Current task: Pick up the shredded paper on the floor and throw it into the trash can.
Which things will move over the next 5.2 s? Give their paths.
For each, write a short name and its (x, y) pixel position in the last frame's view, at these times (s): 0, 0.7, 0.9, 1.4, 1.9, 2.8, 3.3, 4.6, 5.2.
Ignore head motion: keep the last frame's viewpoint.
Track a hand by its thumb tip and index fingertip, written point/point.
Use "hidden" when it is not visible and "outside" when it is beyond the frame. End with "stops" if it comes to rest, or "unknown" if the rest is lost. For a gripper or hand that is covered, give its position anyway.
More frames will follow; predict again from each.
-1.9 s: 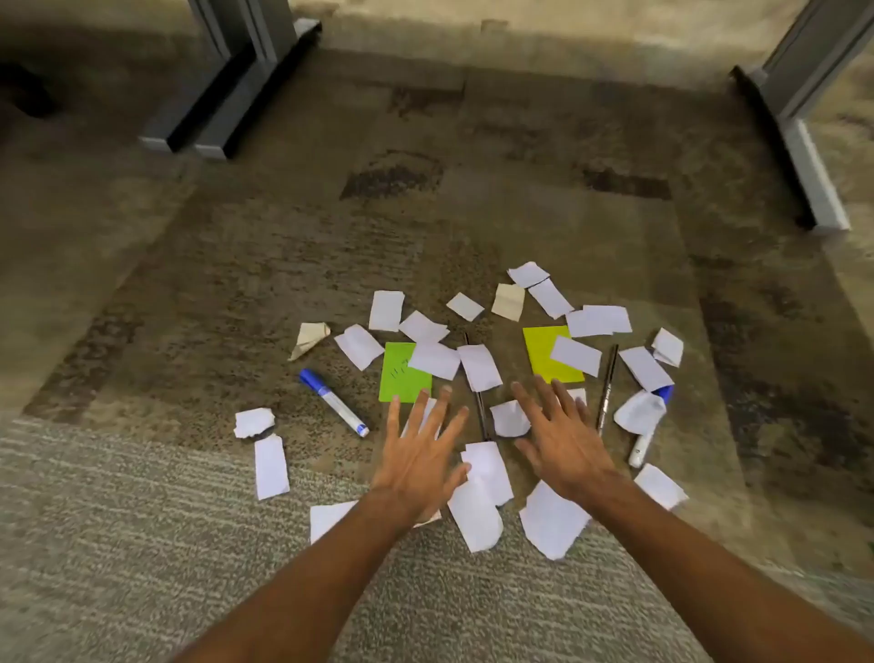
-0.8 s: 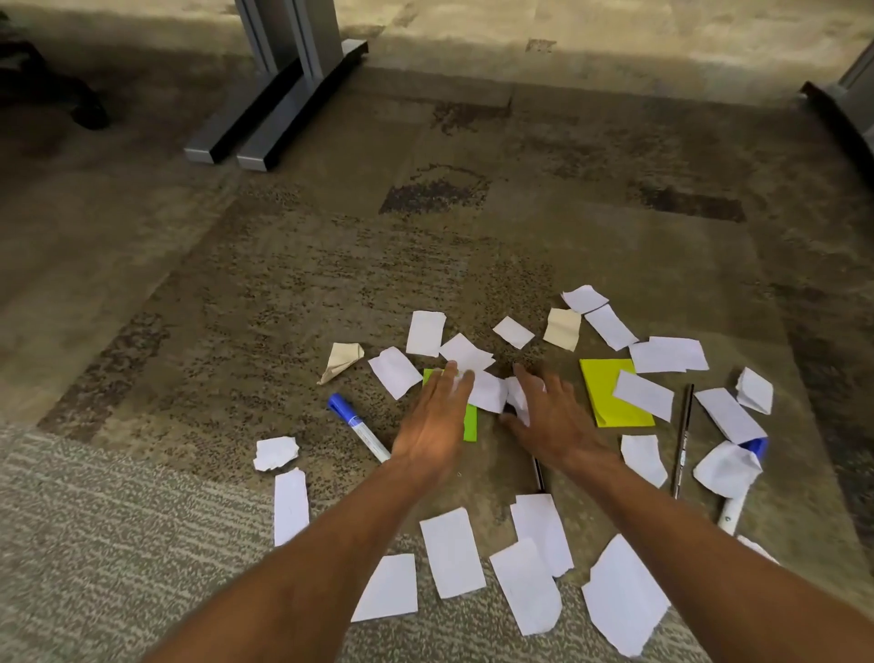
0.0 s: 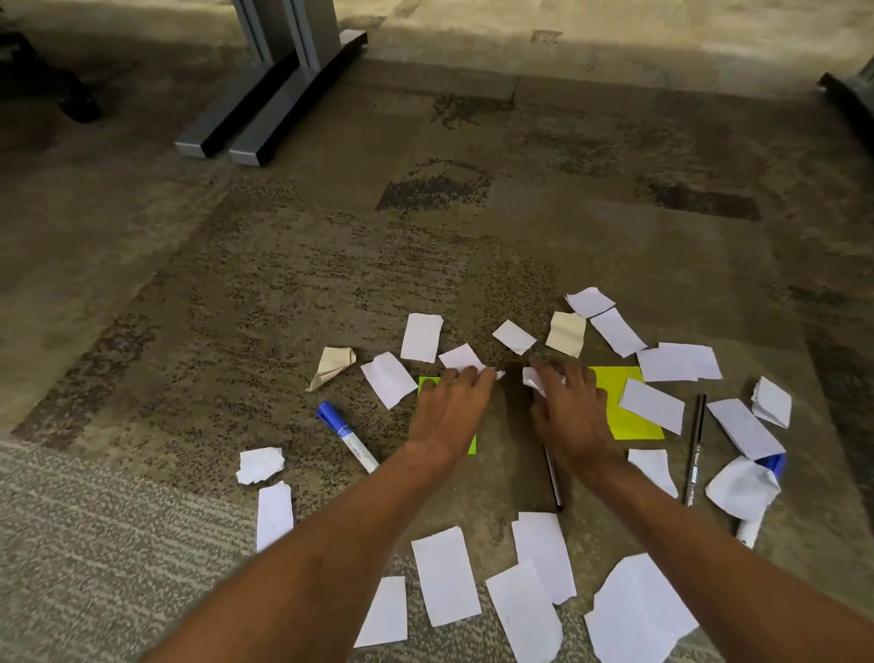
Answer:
bunch of white and cream paper scraps: (467, 364) (388, 344) (386, 347) (329, 340) (316, 341) (317, 339) (370, 335) (483, 318) outside
bunch of white and cream paper scraps: (534, 380) (493, 342) (489, 347) (457, 317) (403, 339) (406, 352) (550, 313) (698, 348) outside
left hand: (466, 390)/(479, 370) (394, 384)/(403, 349) (389, 381)/(414, 349) (311, 341)/(320, 311) (294, 345)/(307, 325) (317, 348)/(311, 317) (374, 343)/(366, 316) (498, 330)/(501, 295) outside
right hand: (540, 395)/(536, 357) (500, 350)/(496, 316) (505, 347)/(491, 317) (459, 326)/(444, 310) (390, 352)/(389, 322) (404, 339)/(396, 319) (552, 312)/(544, 293) (702, 350)/(716, 316) outside

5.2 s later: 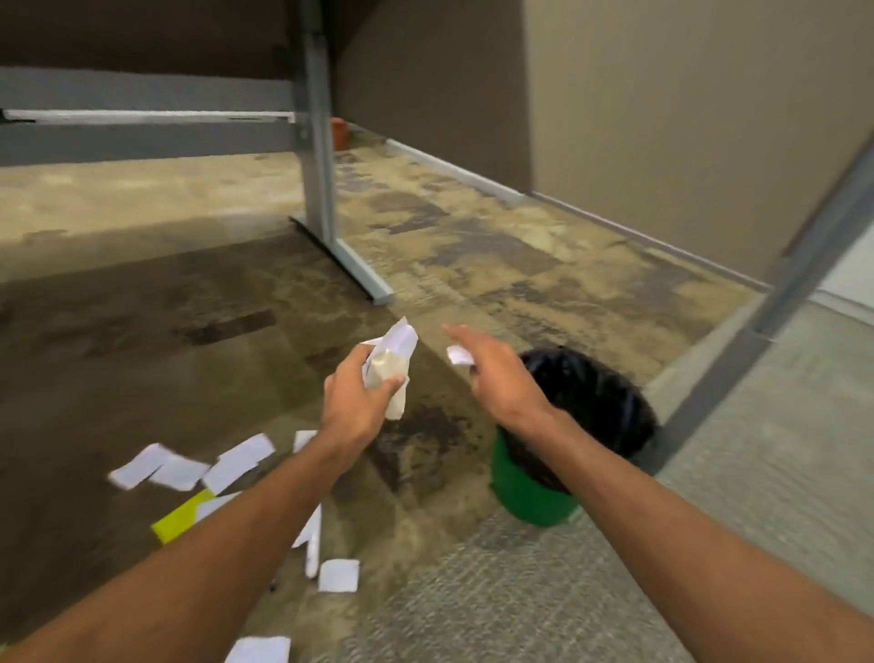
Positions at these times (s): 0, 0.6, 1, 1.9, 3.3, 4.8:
bunch of white and cream paper scraps: (391, 364) (566, 378) (543, 426) hidden hidden hidden
bunch of white and cream paper scraps: (462, 355) (564, 454) (564, 454) hidden hidden hidden
bunch of white paper scraps: (240, 570) (240, 570) (240, 570) (240, 570) (195, 577) (221, 502)
bunch of white paper scraps: (339, 575) hidden hidden (337, 576) (287, 502) (267, 464)
left hand: (413, 369)/(401, 341) (584, 381)/(547, 373) (552, 363)/(542, 372) (244, 605)/(249, 550) (165, 577)/(179, 570) (226, 489)/(201, 504)
right hand: (490, 372)/(452, 323) (606, 451)/(583, 383) (582, 417)/(564, 355) (318, 593)/(308, 522) (284, 541)/(254, 521) (269, 474)/(262, 430)

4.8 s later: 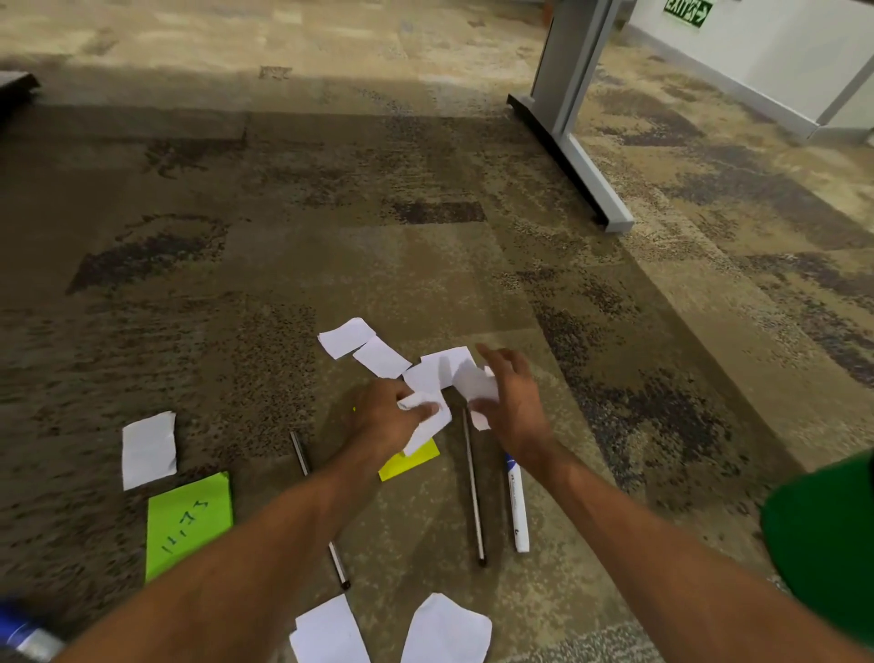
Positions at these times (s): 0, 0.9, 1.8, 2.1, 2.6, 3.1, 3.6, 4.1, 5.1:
bunch of white paper scraps: (425, 414) (448, 387) (247, 415) (200, 435) (189, 440) (163, 440) (131, 369) (537, 304) outside
bunch of white paper scraps: (477, 390) (474, 391) (345, 354) (342, 349) (349, 356) (351, 344) (379, 329) (754, 306) outside
left hand: (435, 403)/(411, 412) (456, 392)/(446, 369) (218, 414)/(211, 410) (149, 464)/(169, 422) (138, 448)/(154, 428) (156, 443)/(145, 422) (150, 371)/(115, 348) (586, 323)/(553, 275) outside
right hand: (478, 403)/(481, 348) (477, 399)/(469, 369) (341, 368)/(350, 332) (318, 362)/(325, 327) (341, 359)/(352, 332) (352, 343)/(355, 320) (377, 320)/(394, 302) (722, 344)/(710, 289) outside

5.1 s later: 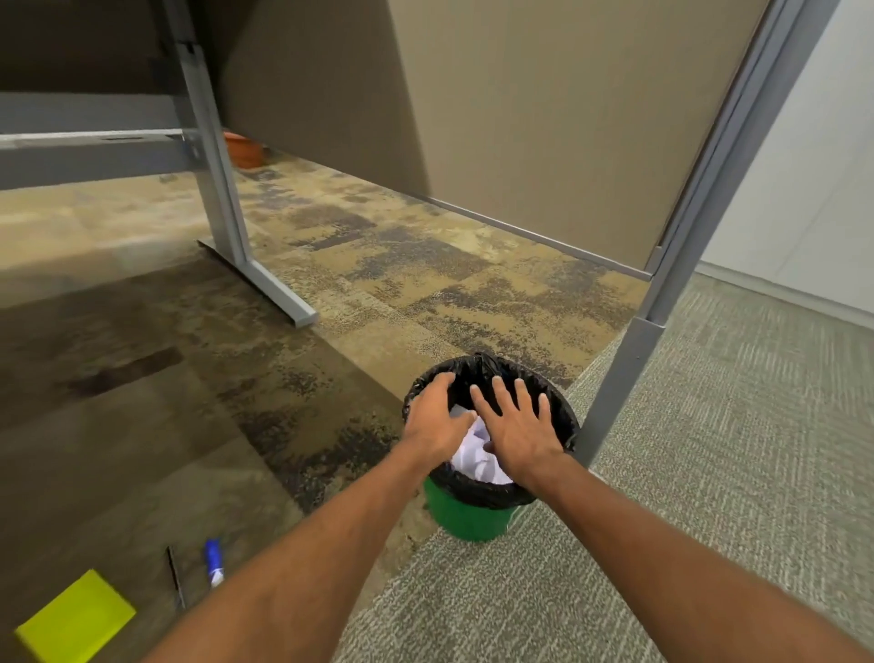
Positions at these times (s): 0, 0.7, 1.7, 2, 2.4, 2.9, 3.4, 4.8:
left hand: (471, 408)/(449, 368) (85, 583)/(62, 535) outside outside outside outside outside outside
right hand: (491, 439)/(477, 378) (191, 534)/(164, 473) outside outside outside outside outside outside

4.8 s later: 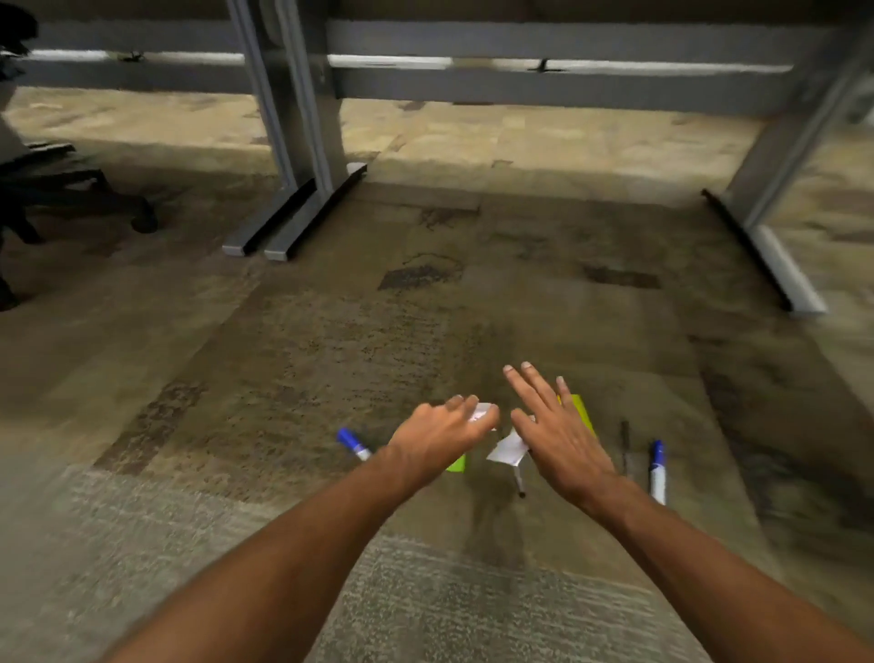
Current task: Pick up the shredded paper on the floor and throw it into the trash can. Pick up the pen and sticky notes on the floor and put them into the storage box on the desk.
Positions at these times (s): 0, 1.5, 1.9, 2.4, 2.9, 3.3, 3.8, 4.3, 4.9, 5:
blue-capped white marker: (358, 447) (358, 447) (358, 447) (358, 447) (358, 447) (358, 447) (363, 450) (430, 412) (488, 425) (485, 428)
blue-capped white marker: (657, 473) (657, 473) (657, 473) (657, 473) (657, 473) (657, 473) (659, 459) (609, 428) (499, 425) (496, 429)
bunch of white paper scraps: (481, 413) outside outside outside hidden hidden hidden hidden hidden hidden
bunch of large white paper scraps: (509, 448) outside outside outside hidden hidden hidden hidden hidden hidden
left hand: (456, 426)/(494, 401) outside outside (636, 393)/(611, 359) (474, 442)/(462, 407) (419, 462)/(409, 448) (390, 475)/(394, 477) (420, 439)/(421, 423) (492, 452)/(493, 428) (489, 442)/(493, 431)
right hand: (542, 438)/(523, 431) outside outside (693, 417)/(725, 375) (611, 460)/(617, 430) (640, 478)/(634, 465) (640, 477)/(642, 486) (603, 447)/(604, 429) (496, 451)/(509, 409) (492, 455)/(502, 414)

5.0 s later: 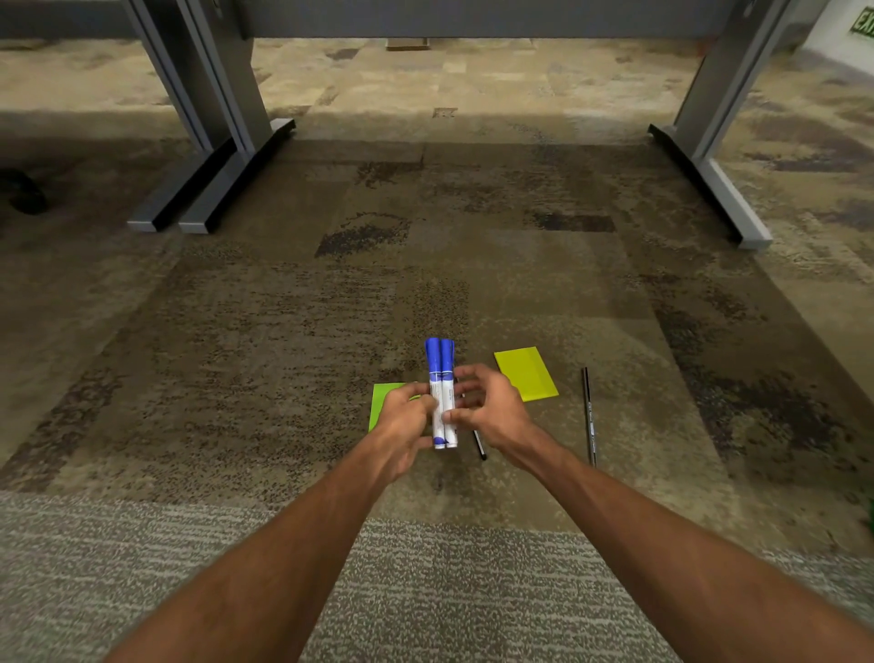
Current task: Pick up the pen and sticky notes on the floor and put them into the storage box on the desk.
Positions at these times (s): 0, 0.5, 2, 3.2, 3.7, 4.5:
blue-capped white marker: (436, 392) (427, 399) (368, 418) (363, 233) hidden hidden
blue-capped white marker: (449, 392) (440, 403) (380, 420) (388, 253) hidden hidden
thin black and silver pen: (478, 440) (478, 440) (456, 402) (443, 185) hidden hidden
thin black pen: (589, 417) (589, 417) (429, 389) hidden hidden hidden
left hand: (440, 407)/(445, 395) (449, 409)/(445, 400) (389, 426)/(385, 418) (399, 256)/(392, 246) unknown
right hand: (445, 421)/(454, 375) (459, 424)/(466, 391) (466, 408)/(473, 406) (447, 284)/(461, 281) unknown

